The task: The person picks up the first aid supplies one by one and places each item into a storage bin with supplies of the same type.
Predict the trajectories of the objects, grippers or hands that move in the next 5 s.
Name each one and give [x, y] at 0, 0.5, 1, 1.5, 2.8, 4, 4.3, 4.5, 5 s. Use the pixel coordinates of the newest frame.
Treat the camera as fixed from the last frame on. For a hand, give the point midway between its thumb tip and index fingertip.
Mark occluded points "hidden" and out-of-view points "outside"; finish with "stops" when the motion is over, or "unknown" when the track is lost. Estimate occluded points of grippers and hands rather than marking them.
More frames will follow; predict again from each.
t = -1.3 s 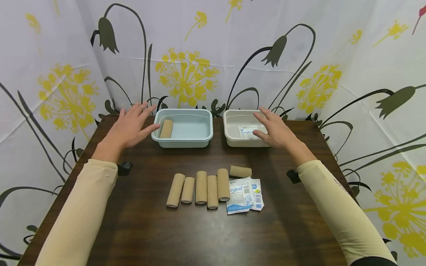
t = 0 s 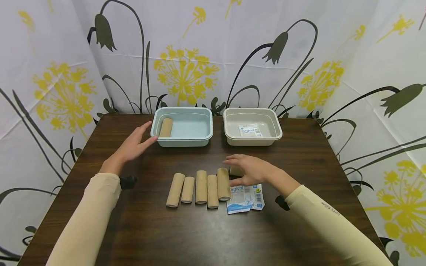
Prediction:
tan bandage roll: [224, 184] [224, 184] [224, 185] [219, 167] [201, 125] [179, 128] stops
right hand: [218, 172] [212, 186] [212, 185] [209, 168] [191, 126] [204, 162] [204, 181] [202, 190] [203, 193]

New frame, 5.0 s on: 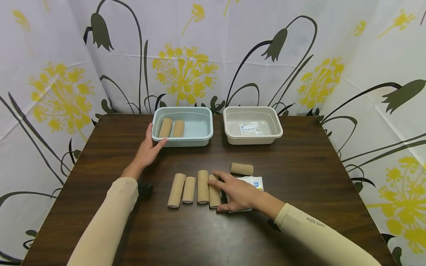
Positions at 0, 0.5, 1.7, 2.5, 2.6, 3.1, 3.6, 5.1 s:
tan bandage roll: [214, 192] [214, 192] [216, 177] [203, 138] [202, 135] [202, 125] [202, 124] [195, 128]
right hand: [204, 194] [204, 194] [206, 180] [193, 141] [193, 137] [192, 127] [193, 125] [197, 167]

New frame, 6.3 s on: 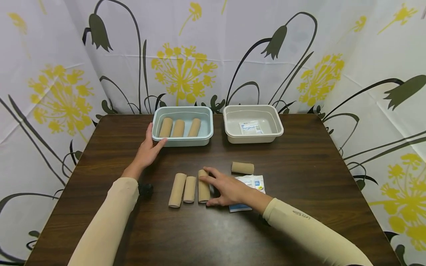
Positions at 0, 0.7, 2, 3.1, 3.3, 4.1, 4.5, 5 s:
tan bandage roll: [204, 187] [204, 188] [204, 132] [202, 128] stops
right hand: [194, 190] [195, 190] [195, 135] [196, 131] [198, 134] [176, 182] [168, 194] [167, 194]

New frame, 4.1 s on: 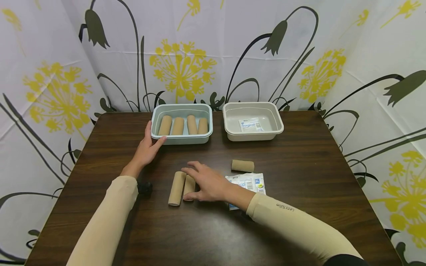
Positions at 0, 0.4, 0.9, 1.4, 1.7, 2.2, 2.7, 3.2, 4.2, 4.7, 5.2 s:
tan bandage roll: [176, 188] [176, 188] [175, 189] [175, 189] [175, 188] [177, 181] [189, 149] [195, 128] [184, 122] stops
right hand: [176, 181] [168, 193] [167, 193] [166, 192] [166, 191] [168, 184] [180, 153] [186, 130] [182, 131] [194, 145] [227, 158]

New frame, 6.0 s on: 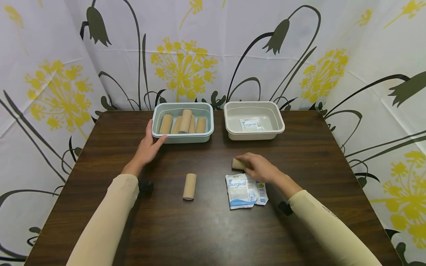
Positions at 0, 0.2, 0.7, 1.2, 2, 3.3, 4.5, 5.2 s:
short tan bandage roll: [241, 165] [240, 165] [240, 164] [235, 158] [207, 124] [193, 124] stops
right hand: [232, 163] [231, 163] [231, 162] [225, 154] [201, 121] [193, 136] [179, 187] [179, 185]

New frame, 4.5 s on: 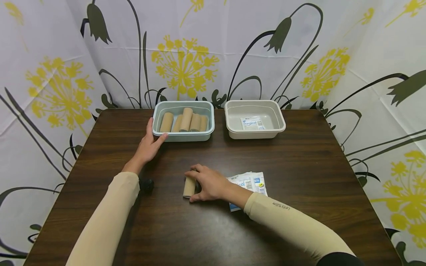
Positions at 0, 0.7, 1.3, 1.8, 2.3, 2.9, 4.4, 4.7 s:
short tan bandage roll: [190, 186] [189, 185] [185, 164] [185, 132] [180, 119] [182, 116] [174, 126] [174, 126]
right hand: [180, 185] [180, 184] [176, 163] [176, 132] [174, 121] [182, 125] [215, 164] [225, 191]

